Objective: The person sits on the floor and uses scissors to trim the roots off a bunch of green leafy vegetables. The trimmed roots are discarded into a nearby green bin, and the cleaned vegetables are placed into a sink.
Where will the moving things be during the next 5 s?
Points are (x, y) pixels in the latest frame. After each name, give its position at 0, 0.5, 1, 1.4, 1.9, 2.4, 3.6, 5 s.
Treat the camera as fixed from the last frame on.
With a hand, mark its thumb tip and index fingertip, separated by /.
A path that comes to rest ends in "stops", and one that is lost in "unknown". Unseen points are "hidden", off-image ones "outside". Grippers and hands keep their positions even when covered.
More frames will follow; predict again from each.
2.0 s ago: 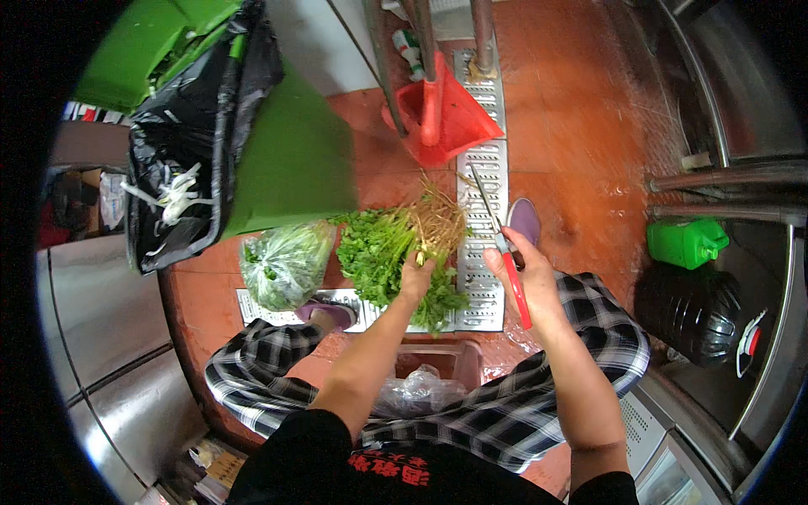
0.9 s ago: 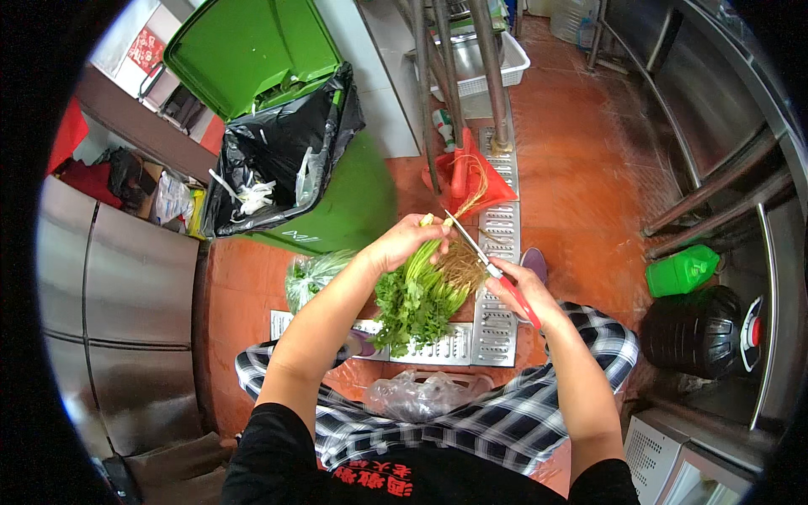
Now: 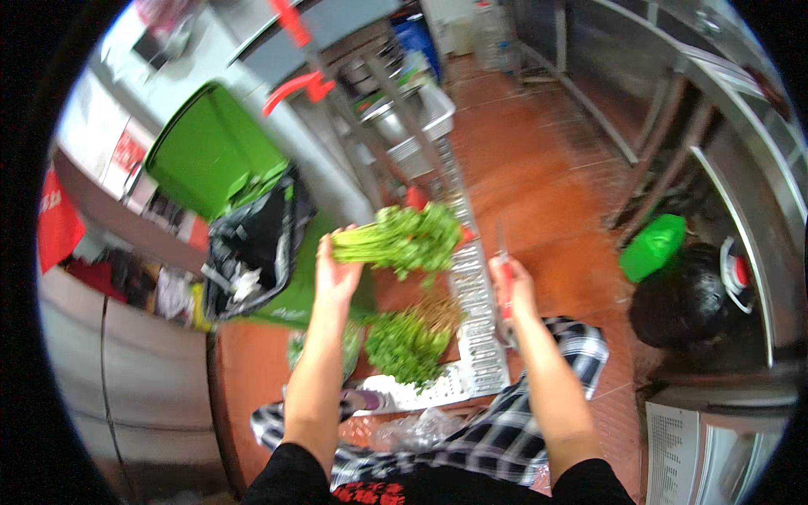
red-handled scissors: (504, 268) (483, 280) (533, 257) (498, 260) (463, 276) (428, 318) (465, 279) (427, 318)
small bunch of cilantro: hidden hidden hidden hidden (395, 343) (370, 343) (477, 366) (381, 349)
right hand: (495, 260)/(490, 262) (474, 267)/(484, 266) (525, 250)/(519, 257) (488, 254)/(495, 254) (448, 278)/(464, 270) (418, 327)/(431, 312) (453, 275)/(464, 281) (419, 329)/(428, 308)

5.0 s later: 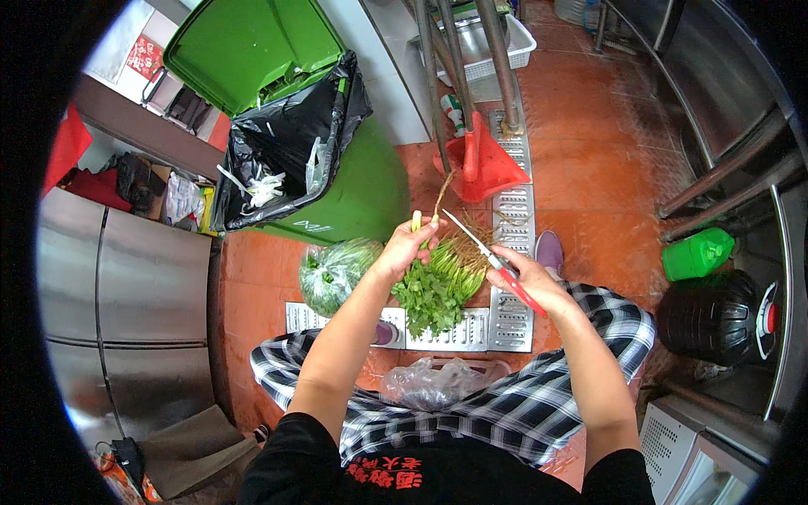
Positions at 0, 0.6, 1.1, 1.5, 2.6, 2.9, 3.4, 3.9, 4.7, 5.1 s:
red-handled scissors: (495, 263) (506, 261) (540, 244) (513, 238) (497, 248) (476, 256) (491, 259) (503, 256) (503, 256) (520, 253)
small bunch of cilantro: (427, 284) (418, 271) (392, 273) (412, 264) (399, 257) (406, 261) (402, 266) (409, 264) (394, 258) (429, 232)
left hand: (436, 224)/(442, 227) (458, 224)/(454, 226) (419, 264)/(414, 262) (444, 258)/(440, 250) (420, 242)/(411, 236) (411, 224)/(415, 220) (428, 220)/(433, 220) (439, 216)/(443, 217) (449, 229)/(451, 230) (466, 216)/(463, 204)
right hand: (487, 275)/(495, 250) (498, 274)/(504, 250) (525, 246)/(541, 236) (501, 251)/(520, 237) (482, 254)/(500, 241) (466, 266)/(479, 246) (485, 275)/(487, 246) (496, 271)/(496, 245) (501, 269)/(496, 245) (515, 244)/(533, 230)

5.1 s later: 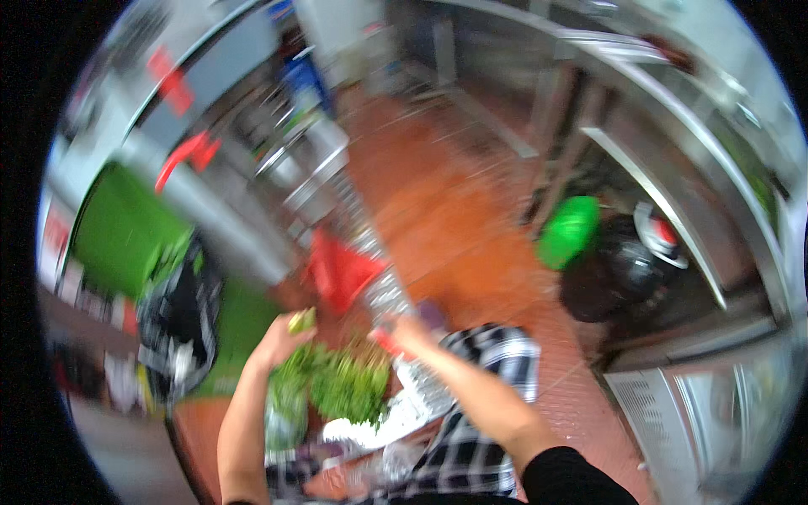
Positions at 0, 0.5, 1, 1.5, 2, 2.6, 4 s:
red-handled scissors: (383, 337) (368, 329) (412, 283) (371, 296) (363, 320) (313, 342) (310, 325)
small bunch of cilantro: (297, 357) (747, 87) hidden hidden hidden hidden hidden
small bunch of cilantro: hidden hidden hidden hidden (347, 399) (324, 401) (324, 399)
right hand: (373, 333)/(386, 313) (360, 339)/(370, 315) (401, 283)/(401, 280) (362, 303)/(373, 294) (351, 335)/(364, 316) (311, 362)/(312, 333) (302, 346)/(308, 320)

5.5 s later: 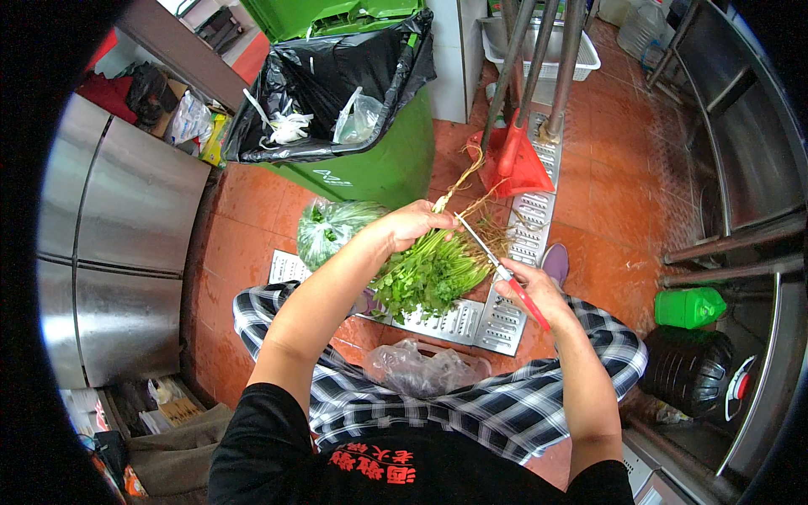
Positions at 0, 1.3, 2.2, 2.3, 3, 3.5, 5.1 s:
red-handled scissors: (502, 271) (509, 267) (551, 244) (543, 263) (568, 231) (532, 231) (490, 263)
small bunch of cilantro: hidden hidden hidden hidden hidden (416, 243) (419, 261)
left hand: (456, 223)/(452, 233) (475, 237)/(470, 239) unknown
right hand: (495, 285)/(501, 257) (501, 277)/(507, 257) (525, 255)/(538, 245) (546, 253)/(551, 248) (560, 230)/(559, 234) (516, 239)/(528, 227) (486, 275)/(488, 256)

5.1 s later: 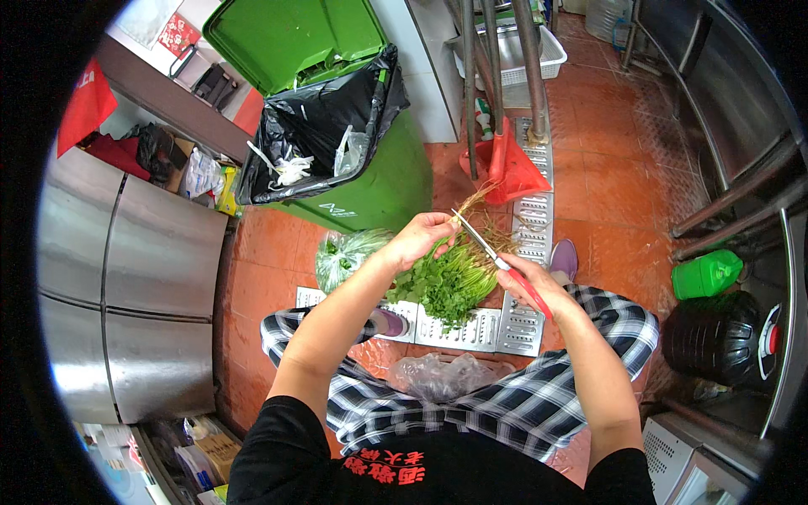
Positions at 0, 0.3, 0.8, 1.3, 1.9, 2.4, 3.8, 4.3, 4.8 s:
red-handled scissors: (501, 264) (505, 265) (557, 250) (542, 242) (530, 246) (493, 249) (514, 218) (407, 244) (432, 228)
small bunch of cilantro: (432, 269) (436, 267) (407, 269) (428, 251) (438, 242) (436, 243) (446, 268) (420, 283) (378, 280)
left hand: (459, 226)/(461, 233) (464, 229)/(465, 235) (433, 246)/(428, 240) (461, 236)/(453, 238) (452, 212)/(450, 214) (452, 204)/(451, 203) (465, 247)/(461, 255) (424, 228)/(424, 239) (374, 237)/(380, 236)
right hand: (497, 275)/(500, 259) (497, 276)/(501, 258) (554, 235)/(544, 242) (537, 240)/(537, 247) (515, 252)/(526, 246) (482, 258)/(496, 244) (475, 237)/(484, 208) (369, 252)/(361, 222) (432, 246)/(425, 219)

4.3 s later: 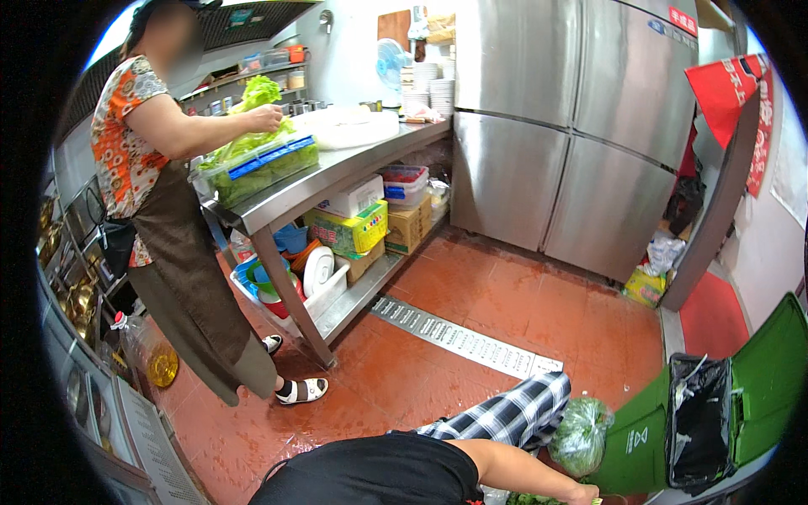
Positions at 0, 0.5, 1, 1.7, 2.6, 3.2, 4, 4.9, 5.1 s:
red-handled scissors: (597, 501) outside outside outside hidden outside outside outside outside
small bunch of cilantro: (555, 500) (577, 477) outside outside hidden hidden hidden hidden hidden
small bunch of cilantro: hidden hidden hidden hidden hidden (553, 491) outside stops
left hand: outside (610, 478)/(608, 480) outside outside unknown
right hand: (601, 475)/(623, 466) outside outside outside unknown

